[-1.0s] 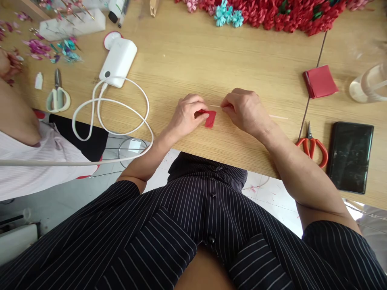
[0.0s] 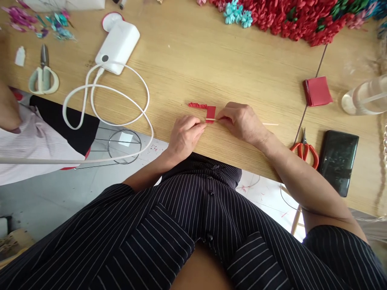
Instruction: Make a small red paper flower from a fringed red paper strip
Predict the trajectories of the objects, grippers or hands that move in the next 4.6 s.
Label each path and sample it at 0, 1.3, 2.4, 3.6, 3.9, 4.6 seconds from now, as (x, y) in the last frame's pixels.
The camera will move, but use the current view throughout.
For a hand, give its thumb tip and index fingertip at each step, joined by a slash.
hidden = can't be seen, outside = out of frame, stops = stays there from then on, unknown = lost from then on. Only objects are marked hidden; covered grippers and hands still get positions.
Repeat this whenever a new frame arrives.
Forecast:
left hand: (204, 127)/(208, 127) (204, 117)/(205, 121) (206, 118)/(207, 123) (205, 115)/(208, 113) (205, 115)/(208, 112) (206, 115)/(210, 110)
right hand: (220, 118)/(216, 123) (219, 119)/(215, 124) (213, 111)/(208, 112) (218, 112)/(216, 118) (217, 112)/(214, 116) (220, 110)/(217, 117)

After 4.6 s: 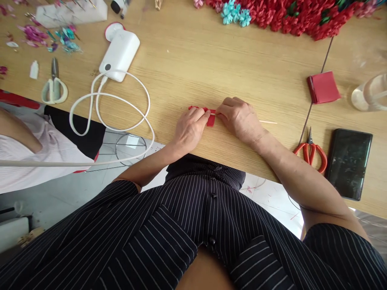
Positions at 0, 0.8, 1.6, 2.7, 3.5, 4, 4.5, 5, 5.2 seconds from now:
thin wooden skewer: (239, 118) (240, 115) (239, 115) (244, 117) (242, 121) (238, 129) stops
left hand: (206, 118)/(210, 113) (208, 116)/(212, 112) (203, 111)/(207, 102) (205, 112)/(209, 110) (195, 121)/(198, 122) (201, 130)/(205, 129) (201, 126)/(206, 125) (204, 121)/(205, 126) (205, 121)/(205, 127)
right hand: (220, 112)/(217, 118) (221, 106)/(216, 110) (219, 112)/(217, 114) (223, 110)/(222, 114) (222, 114)/(219, 118) (216, 123)/(213, 125) stops

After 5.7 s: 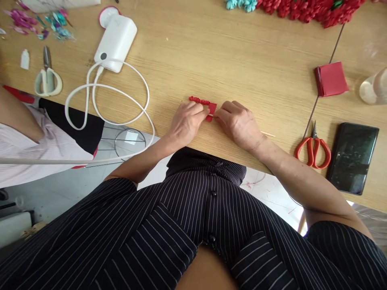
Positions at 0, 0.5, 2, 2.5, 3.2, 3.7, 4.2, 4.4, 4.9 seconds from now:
thin wooden skewer: (237, 124) (238, 124) (241, 117) (243, 113) (240, 115) (244, 113) (246, 117) (246, 117) (239, 124)
left hand: (209, 115)/(209, 115) (207, 116)/(209, 113) (208, 113)/(213, 108) (208, 110)/(213, 107) (207, 100)/(211, 101) (208, 103)/(209, 106) (207, 104)/(209, 105) (206, 104)/(210, 102) (201, 125)/(203, 125)
right hand: (217, 115)/(216, 121) (217, 115)/(213, 119) (223, 108)/(218, 114) (226, 106)/(219, 108) (225, 108)/(222, 111) (226, 106)/(222, 110) (228, 108)/(225, 114) (228, 108)/(225, 114) (221, 116)/(219, 122)

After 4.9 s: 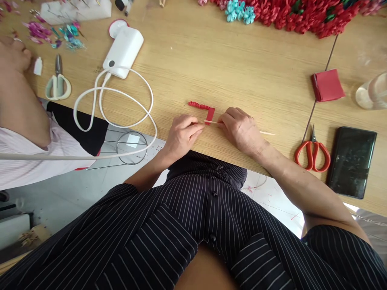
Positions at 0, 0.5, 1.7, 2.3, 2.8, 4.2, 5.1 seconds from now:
left hand: (202, 129)/(205, 129) (203, 125)/(207, 124) (206, 120)/(206, 125) (207, 116)/(209, 118) (209, 117)/(208, 122) (209, 116)/(212, 114) (210, 115)/(213, 114)
right hand: (222, 120)/(220, 125) (221, 120)/(219, 126) (216, 114)/(210, 111) (214, 119)/(215, 124) (215, 116)/(214, 120) (220, 115)/(218, 120) (225, 109)/(220, 111)

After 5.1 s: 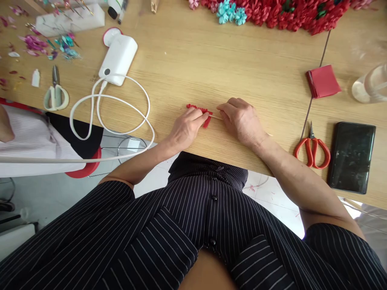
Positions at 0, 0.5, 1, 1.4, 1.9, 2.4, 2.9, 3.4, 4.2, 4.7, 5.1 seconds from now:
thin wooden skewer: (236, 124) (236, 123) (237, 122) (246, 123) (245, 124) (245, 123) (240, 128) (238, 131) (238, 132) (236, 130) (236, 129)
left hand: (207, 117)/(210, 115) (204, 114)/(210, 114) (208, 111)/(206, 117) (207, 111)/(209, 112) (206, 111)/(207, 113) (206, 112)/(207, 113) (199, 125)/(200, 125) (202, 130)/(206, 130) (202, 128)/(206, 126) (205, 121)/(208, 120) (203, 123)/(207, 121)
right hand: (222, 109)/(217, 112) (220, 115)/(220, 119) (221, 114)/(220, 117) (226, 114)/(222, 118) (226, 114)/(223, 118) (226, 114)/(223, 119) (221, 119)/(218, 124) (219, 125)/(214, 127) (219, 125)/(215, 130) (217, 121)/(214, 126) (218, 120)/(212, 124)

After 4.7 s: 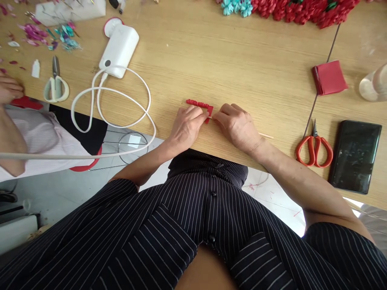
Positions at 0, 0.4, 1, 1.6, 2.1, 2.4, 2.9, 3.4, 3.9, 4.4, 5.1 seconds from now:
thin wooden skewer: (237, 126) (237, 126) (239, 120) (240, 117) (238, 121) (239, 120) (237, 119) (240, 118) (248, 116) stops
left hand: (206, 117)/(209, 116) (204, 118)/(208, 117) (205, 115)/(210, 110) (207, 114)/(211, 111) (206, 115)/(211, 109) (207, 114)/(211, 108) (204, 108)/(210, 103) (208, 108)/(208, 111) (208, 108)/(207, 113) (207, 108)/(211, 108) (201, 113)/(204, 114)
right hand: (218, 117)/(215, 122) (219, 116)/(213, 120) (220, 113)/(218, 119) (223, 110)/(219, 115) (223, 110)/(218, 115) (223, 109)/(218, 115) (223, 112)/(220, 116) (224, 110)/(221, 116) (228, 110)/(222, 111) (230, 112)/(223, 114) (229, 111)/(223, 114)

